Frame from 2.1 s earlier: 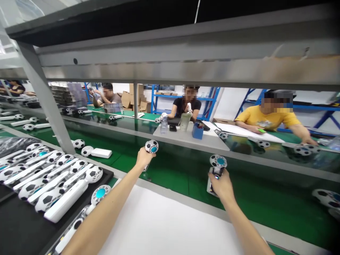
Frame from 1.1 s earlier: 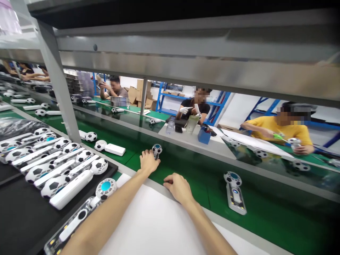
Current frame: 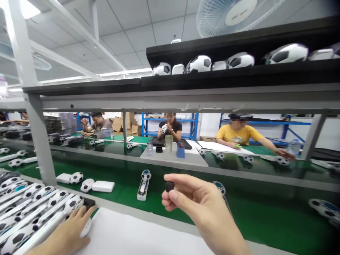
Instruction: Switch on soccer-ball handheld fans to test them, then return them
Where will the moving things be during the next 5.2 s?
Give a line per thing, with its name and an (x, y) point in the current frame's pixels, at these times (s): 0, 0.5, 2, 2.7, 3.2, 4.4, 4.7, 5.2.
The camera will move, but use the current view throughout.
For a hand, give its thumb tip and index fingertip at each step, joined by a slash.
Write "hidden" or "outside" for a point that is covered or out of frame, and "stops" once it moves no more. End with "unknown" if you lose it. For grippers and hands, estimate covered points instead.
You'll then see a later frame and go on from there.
soccer-ball handheld fan: (85, 227) hidden hidden (128, 183) (115, 191) (129, 197) (130, 195) (113, 200)
small black cap: (169, 186) (174, 193) (219, 213) (191, 193) hidden hidden hidden hidden
left hand: (82, 236)/(94, 206) (103, 220)/(109, 212) unknown
right hand: (168, 188)/(163, 179) (173, 194)/(164, 182) (234, 218)/(213, 207) (193, 190)/(190, 187) (153, 196)/(153, 197) (146, 199)/(148, 181) (146, 197)/(148, 178) (155, 192)/(153, 188)

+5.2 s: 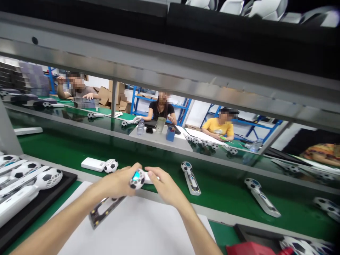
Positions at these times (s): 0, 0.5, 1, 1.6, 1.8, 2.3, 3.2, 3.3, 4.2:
soccer-ball handheld fan: (118, 196) (85, 195) (77, 192) stops
soccer-ball handheld fan: (148, 177) (145, 178) (164, 165) (172, 154) (178, 155) (179, 158) (181, 161) (181, 162) (180, 165)
soccer-ball handheld fan: (100, 165) (100, 165) (114, 169) (123, 142) (130, 130) (137, 143) (139, 153) (140, 155) (141, 158)
left hand: (131, 192)/(140, 174) (103, 182)/(104, 172) (112, 171)/(113, 165) (128, 144)/(126, 145) (131, 141)/(134, 134) (132, 144)/(141, 142) (150, 177)/(148, 140) (152, 177)/(154, 151) (152, 188)/(156, 153)
right hand: (150, 172)/(147, 167) (150, 184)/(150, 173) (165, 161)/(162, 165) (174, 163)/(169, 151) (179, 162)/(173, 148) (180, 163)/(176, 147) (175, 168)/(181, 147) (176, 170)/(181, 148) (176, 180)/(183, 145)

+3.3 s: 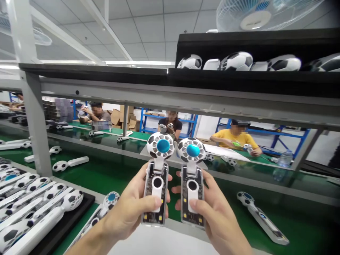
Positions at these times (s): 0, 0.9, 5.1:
soccer-ball handheld fan: (157, 180) (158, 182) (243, 210)
left hand: (166, 199)/(166, 174) (167, 209)/(168, 176) (90, 163)/(87, 162)
right hand: (187, 192)/(191, 168) (188, 202)/(192, 166) unknown

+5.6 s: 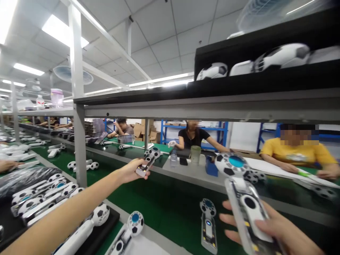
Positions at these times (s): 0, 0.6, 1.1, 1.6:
soccer-ball handheld fan: hidden (253, 230) (239, 225) (234, 225)
soccer-ball handheld fan: (148, 162) (191, 215) (181, 206) (180, 210)
left hand: (149, 162)/(152, 163) (205, 237)/(192, 191) (197, 243)/(189, 196) (192, 233)/(190, 199)

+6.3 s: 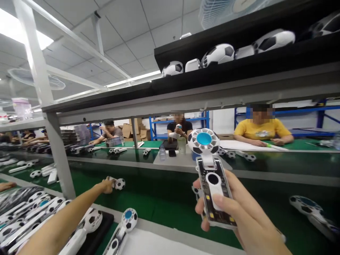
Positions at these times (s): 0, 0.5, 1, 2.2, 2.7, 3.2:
soccer-ball handheld fan: (212, 178) (225, 177) (241, 176) (255, 220) (242, 202) (236, 194)
soccer-ball handheld fan: (114, 183) (123, 181) (134, 178) (164, 188) (155, 183) (156, 189)
right hand: (210, 188)/(208, 169) (227, 188)/(218, 164) (245, 187)/(232, 160) (242, 196)/(227, 195) unknown

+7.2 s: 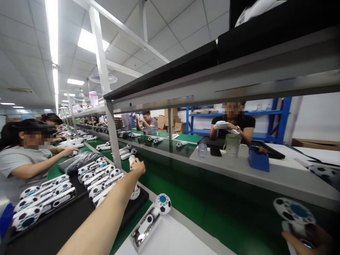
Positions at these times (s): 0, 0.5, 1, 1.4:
soccer-ball handheld fan: (133, 163) (143, 160) (157, 157) (277, 206)

